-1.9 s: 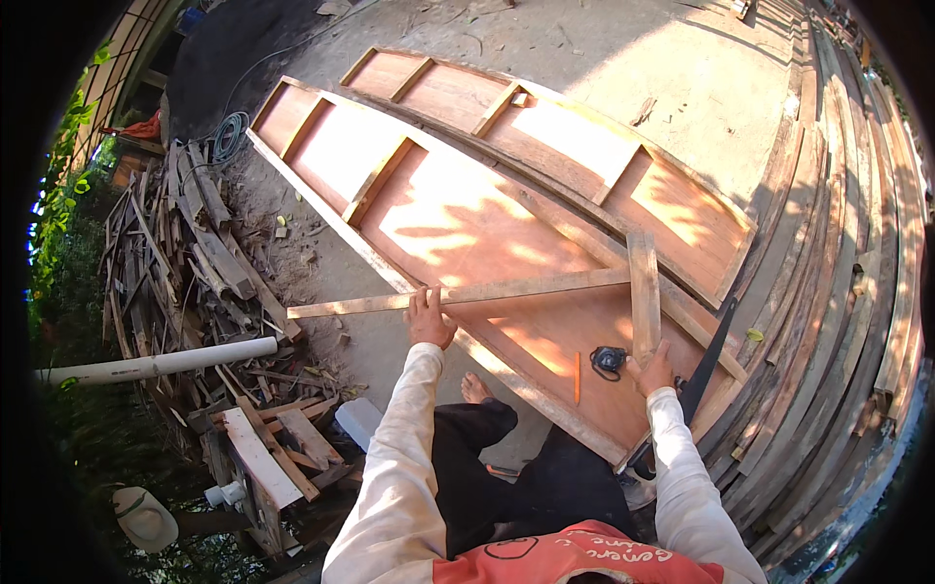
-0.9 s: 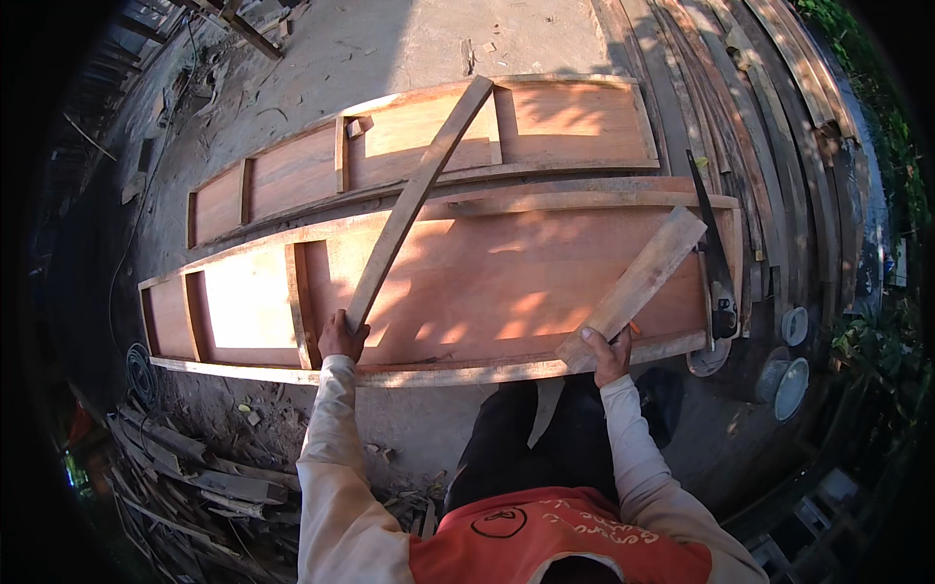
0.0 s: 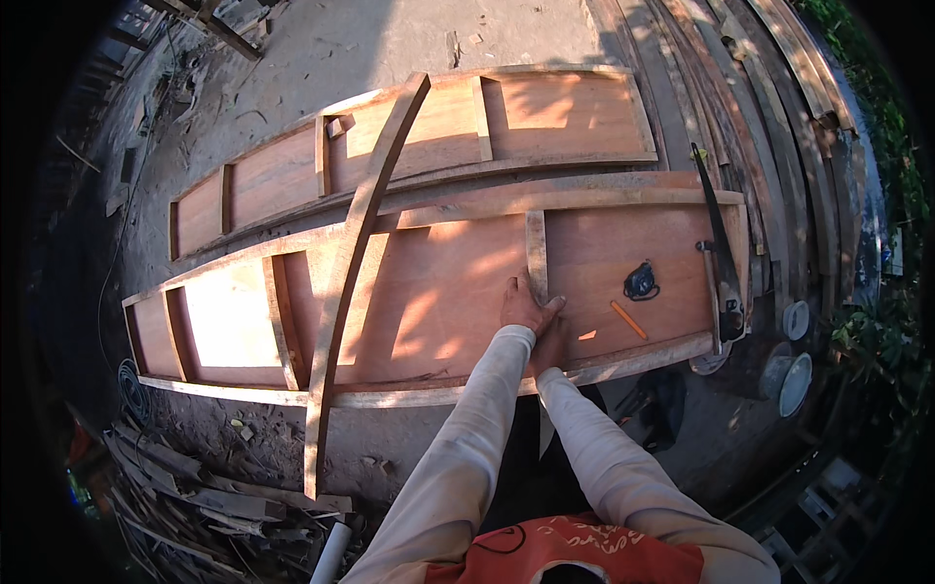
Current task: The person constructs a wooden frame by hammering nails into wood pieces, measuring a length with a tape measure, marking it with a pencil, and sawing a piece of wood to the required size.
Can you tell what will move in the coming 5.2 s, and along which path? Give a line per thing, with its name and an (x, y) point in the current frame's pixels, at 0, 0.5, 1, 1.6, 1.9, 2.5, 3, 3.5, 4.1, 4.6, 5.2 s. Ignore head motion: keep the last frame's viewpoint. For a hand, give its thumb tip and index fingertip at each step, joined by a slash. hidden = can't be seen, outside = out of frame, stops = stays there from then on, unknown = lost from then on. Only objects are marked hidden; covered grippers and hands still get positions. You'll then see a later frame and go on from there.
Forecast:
short wooden block: (538, 277) (545, 261) (559, 265) (561, 263) (558, 267) (553, 269) (549, 264) (550, 264) (554, 273) (555, 263) (570, 261)
hammer with wooden handle: (711, 291) (711, 291) (711, 291) (703, 298) (677, 305) (581, 286) (567, 270) (595, 336) (511, 434) (512, 413) (546, 423)
left hand: (556, 297)/(521, 265) (559, 267)/(533, 251) (571, 264)/(542, 252) (575, 269)/(548, 255) (572, 263)/(545, 252) (567, 272)/(539, 259) (565, 270)/(538, 257) (566, 265)/(539, 255) (571, 266)/(543, 257) (572, 265)/(544, 256) (588, 254)/(556, 244)
right hand: (525, 324)/(547, 303) (631, 316)/(640, 298) (713, 311)/(727, 293) (713, 282)/(719, 275) (698, 273)/(689, 271) (596, 250)/(590, 256) (592, 266)/(594, 244) (619, 336)/(619, 310) (531, 407)/(535, 375) (543, 409)/(553, 384) (586, 452)/(596, 434)

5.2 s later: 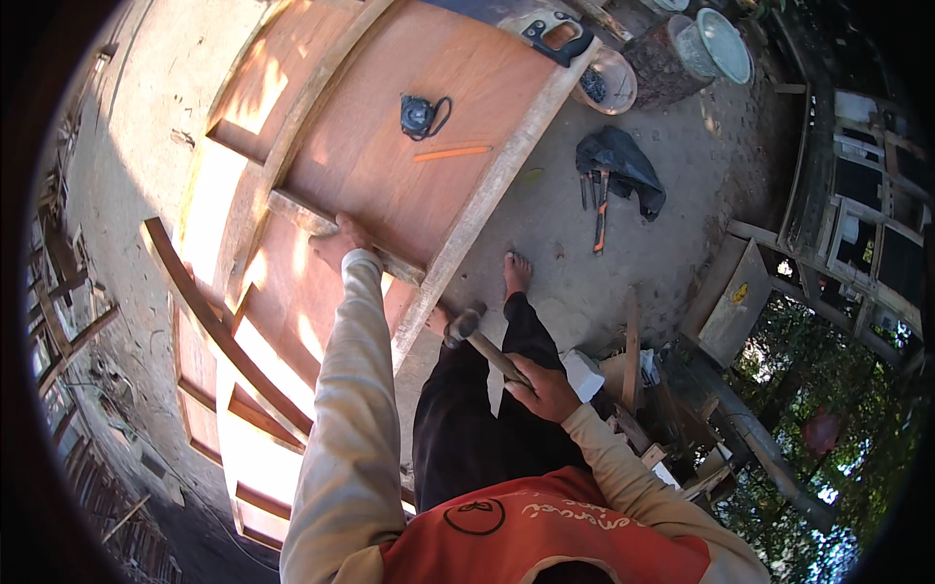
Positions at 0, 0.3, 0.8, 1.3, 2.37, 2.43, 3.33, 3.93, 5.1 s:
short wooden block: (342, 237) (357, 232) (361, 243) (361, 243) hidden hidden hidden hidden hidden
hammer with wooden handle: (494, 355) (609, 435) hidden hidden (811, 164) (804, 177) (742, 416) (678, 488) (435, 583)
left hand: (343, 216)/(322, 238) (321, 204)/(298, 236) (456, 403)/(439, 399) (583, 412)/(546, 403) (821, 128)/(820, 134) (816, 143)/(816, 152) (772, 401)/(764, 401) (703, 480)/(685, 483) (600, 527)/(604, 521)
right hand: (510, 384)/(510, 354) (590, 442)/(598, 432) (629, 461)/(627, 456) (687, 414)/(680, 410) unknown

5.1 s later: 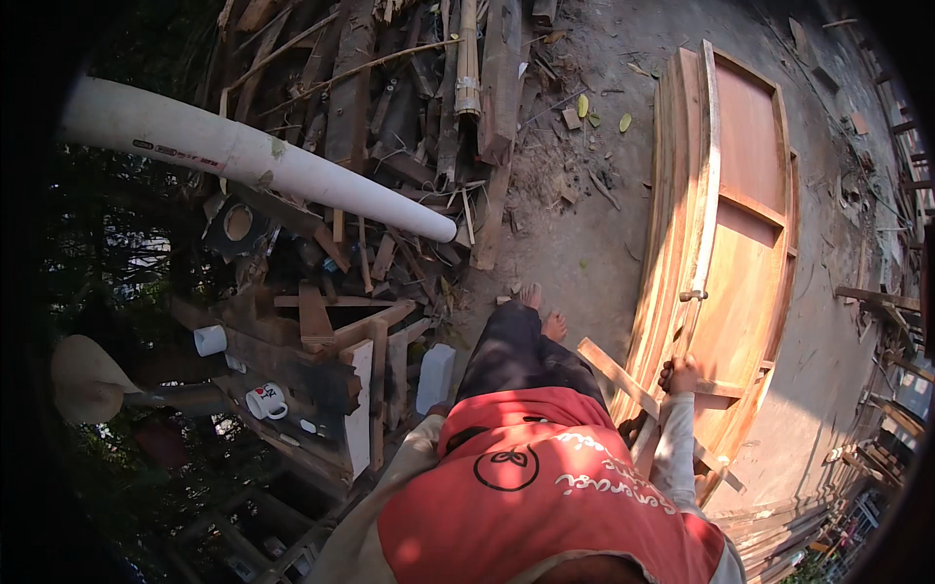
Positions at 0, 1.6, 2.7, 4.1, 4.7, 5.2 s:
hammer with wooden handle: (685, 339) hidden (732, 137) (732, 32) (718, 9) outside
left hand: (449, 407)/(446, 409) (555, 128)/(551, 133) (607, 104)/(606, 112) (604, 37)/(601, 43) outside outside
right hand: (671, 355)/(671, 357) (715, 198)/(716, 193) (742, 141)/(737, 144) (739, 37)/(740, 38) (720, 7)/(724, 17) (722, 15)/(724, 26)

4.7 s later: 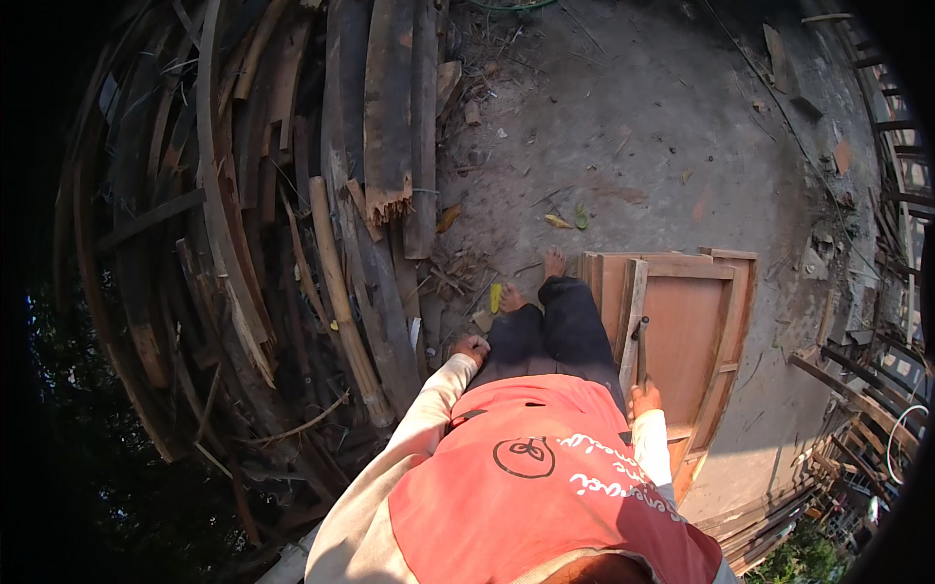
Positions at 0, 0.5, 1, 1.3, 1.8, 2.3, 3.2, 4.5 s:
hammer with wooden handle: (641, 362) (648, 284) (646, 201) (564, 206) (548, 216) (549, 212) (567, 209) (566, 194)
left hand: (483, 347)/(486, 348) (502, 291)/(504, 291) (526, 238)/(524, 241) (505, 212)/(503, 215) (486, 212)/(487, 215) (483, 207)/(484, 209) (535, 220)/(532, 223) (550, 223)/(550, 221)
right hand: (636, 387)/(645, 375) (650, 352)/(655, 345) (643, 203)/(640, 204) (561, 202)/(559, 204) (545, 213)/(544, 218) (544, 209)/(545, 214) (563, 206)/(562, 212) (556, 193)/(561, 197)

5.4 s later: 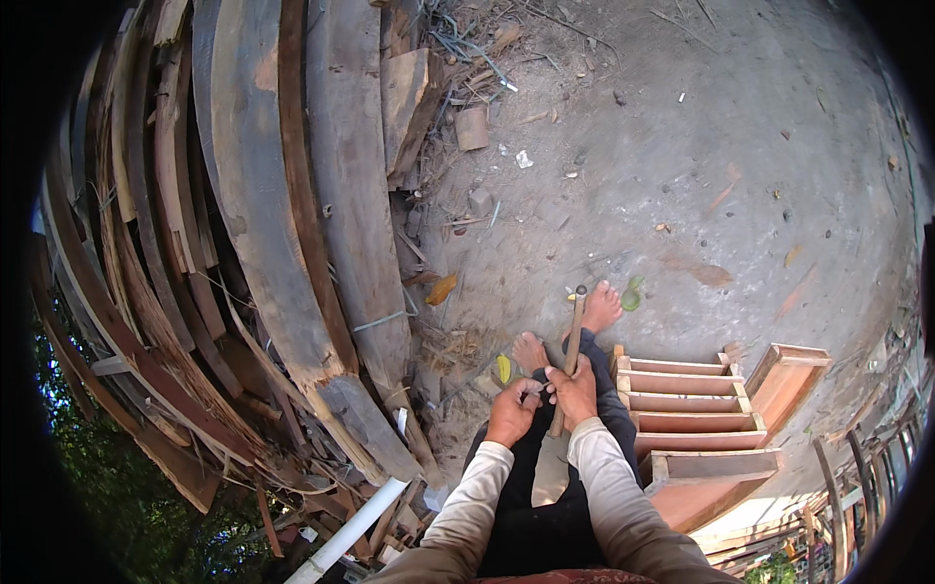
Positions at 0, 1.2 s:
hammer with wooden handle: (570, 361) (566, 254)
small nail: (529, 393) (532, 270)
left hand: (537, 396)/(540, 388) (528, 256)/(529, 250)
right hand: (549, 368)/(560, 358) (547, 271)/(558, 262)

